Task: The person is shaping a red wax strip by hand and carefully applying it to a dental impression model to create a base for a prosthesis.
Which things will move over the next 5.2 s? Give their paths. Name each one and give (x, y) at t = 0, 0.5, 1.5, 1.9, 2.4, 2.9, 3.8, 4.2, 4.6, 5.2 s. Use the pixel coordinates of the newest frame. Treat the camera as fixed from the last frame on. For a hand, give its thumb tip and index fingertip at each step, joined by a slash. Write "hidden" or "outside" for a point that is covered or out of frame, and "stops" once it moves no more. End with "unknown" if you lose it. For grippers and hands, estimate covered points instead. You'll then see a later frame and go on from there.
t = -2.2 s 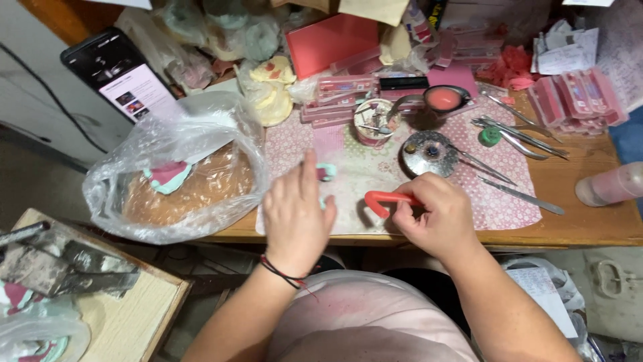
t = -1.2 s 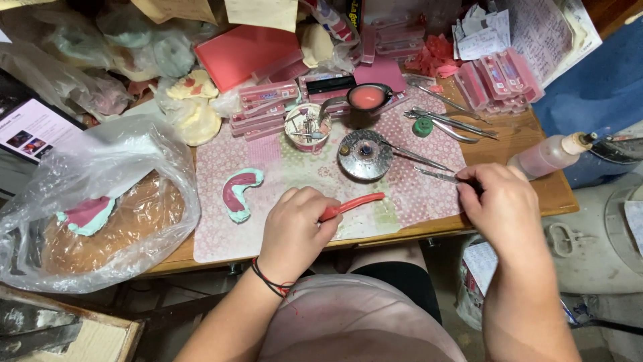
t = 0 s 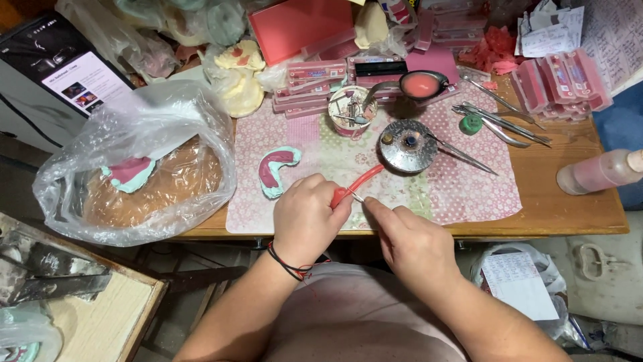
curved red wax strip: (341, 194) (343, 195) (366, 216) (361, 198) (359, 202) (357, 205) (363, 205) (366, 206) (363, 211) (378, 184)
short red wax piece: hidden hidden (369, 180) (353, 170) (257, 137) (252, 137) stops
metal scalpel: (360, 199) (360, 199) (404, 214) (451, 187) (455, 186) (479, 182) stops
left hand: (347, 197)/(334, 207) (346, 193)/(330, 208) (375, 225)/(366, 225) (371, 199)/(360, 205) (264, 148)/(248, 160) (375, 217)/(369, 201) (382, 232)/(381, 203) (389, 207)/(386, 199) (385, 199)/(387, 194) (391, 223)/(389, 162)
right hand: (383, 220)/(368, 207) (385, 230)/(368, 202) (412, 225)/(411, 216) (465, 191)/(454, 180) (466, 186)/(463, 172) (383, 224)/(382, 197) (390, 221)/(386, 209) (384, 215)/(385, 202) (378, 208)/(385, 189) (393, 188)/(404, 168)

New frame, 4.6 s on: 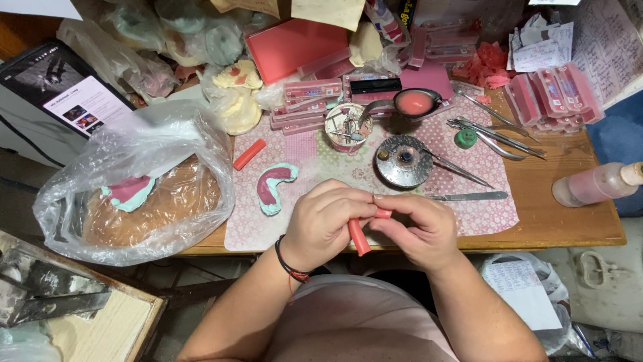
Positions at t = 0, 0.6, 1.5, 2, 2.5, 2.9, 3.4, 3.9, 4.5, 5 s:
curved red wax strip: (357, 225) (371, 198) (372, 200) (370, 200) (369, 200) (367, 206) (356, 191) (357, 197) (359, 193) (367, 195)
left hand: (377, 214)/(379, 210) (384, 236)/(381, 177) (390, 238)/(383, 184) (388, 234)/(382, 183) (388, 239)/(379, 182) (372, 215)/(381, 186) (356, 198)/(356, 175) (357, 199)/(360, 181) (369, 215)/(367, 173) (361, 205)/(373, 175)
right hand: (372, 222)/(378, 203) (386, 202)/(396, 182) (385, 202)/(390, 187) (386, 208)/(395, 193) (385, 207)/(396, 191) (381, 207)/(384, 190) (369, 210)/(372, 194) (368, 216)/(368, 204) (370, 216)/(371, 202) (382, 207)/(387, 190)

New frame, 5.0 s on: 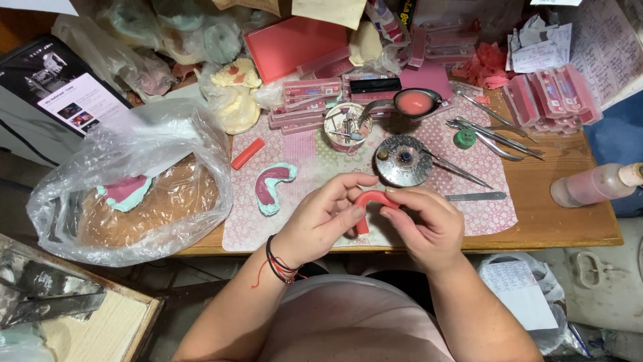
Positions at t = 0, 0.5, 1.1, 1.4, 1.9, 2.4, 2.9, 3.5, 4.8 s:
curved red wax strip: (368, 197) (376, 189) (382, 184) (377, 187) (379, 185) (427, 150) (422, 152) (400, 147) (430, 147)
left hand: (362, 208)/(374, 177) (377, 220)/(376, 177) (376, 210)/(354, 208) (368, 202)/(339, 220) (365, 200)/(334, 222) (369, 206)/(339, 222) (386, 186)/(392, 157) (380, 163)/(389, 157) (332, 219)/(308, 194)
right hand: (382, 209)/(388, 192) (385, 210)/(395, 201) (389, 209)/(402, 205) (383, 212)/(396, 209) (385, 209)/(398, 208) (427, 174)/(443, 172) (422, 174)/(437, 172) (414, 171)/(429, 161) (434, 173)/(443, 171)

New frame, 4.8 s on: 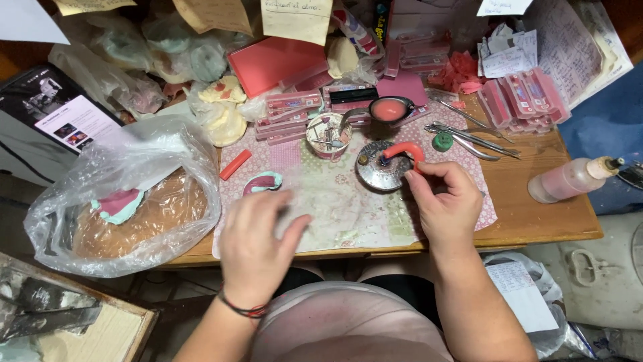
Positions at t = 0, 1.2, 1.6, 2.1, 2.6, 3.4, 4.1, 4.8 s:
curved red wax strip: (406, 148) (314, 202) (316, 201) (316, 202) (317, 203) stops
U-shaped mint and pink dental model: (261, 184) (305, 216) (308, 213) (309, 213) (309, 213) (312, 216) stops
left hand: (312, 218)/(289, 196) (317, 231)/(308, 191) (312, 221)/(307, 190) (308, 218)/(307, 191) (306, 219)/(308, 194) (313, 224)/(317, 199) stops
right hand: (412, 172)/(419, 170) (326, 216)/(329, 215) (320, 218)/(324, 210) (322, 216)/(322, 215) (323, 214)/(323, 216) (320, 208)/(326, 208) (320, 213)/(331, 209) (323, 213)/(336, 216)

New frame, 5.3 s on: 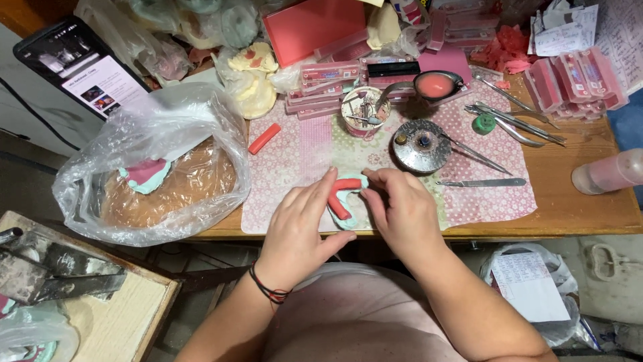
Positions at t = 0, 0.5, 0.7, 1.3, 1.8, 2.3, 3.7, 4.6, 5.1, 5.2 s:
curved red wax strip: (335, 192) (332, 196) (335, 196) (358, 202) (358, 217) (363, 217) (344, 200) (358, 198) (346, 196) (346, 196)
U-shaped mint and pink dental model: (342, 199) (340, 199) (343, 198) (362, 204) (358, 210) (360, 210) (345, 196) (355, 196) (344, 196) (343, 196)
left hand: (353, 235)/(336, 168) (340, 235)/(334, 153) (340, 223)/(340, 150) (368, 229)/(337, 174) (372, 233)/(341, 177) (367, 230)/(343, 180) (360, 221)/(333, 170) (369, 219)/(334, 165) stops
right hand: (362, 189)/(371, 177) (354, 234)/(365, 204) (366, 222)/(373, 195) (397, 203)/(394, 165) (392, 204)/(392, 166) (394, 187)/(392, 190) (575, 253)/(560, 261) (386, 212)/(403, 166) (370, 208)/(351, 193) (367, 209)/(346, 192)

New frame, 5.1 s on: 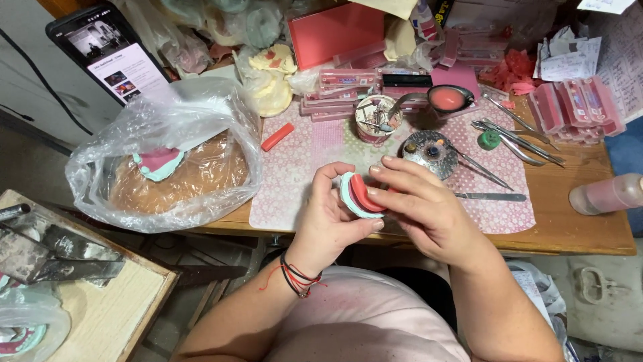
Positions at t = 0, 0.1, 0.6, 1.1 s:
curved red wax strip: (363, 198) (362, 198) (368, 202) (341, 175)
U-shaped mint and pink dental model: (358, 199) (357, 199) (367, 201) (343, 173)
left hand: (379, 223)/(351, 171) (380, 223)/(352, 170) (379, 223)/(350, 165) (360, 196)/(327, 153)
right hand: (387, 211)/(370, 194) (385, 212)/(366, 194) (445, 218)/(454, 182) (596, 202)/(639, 193)

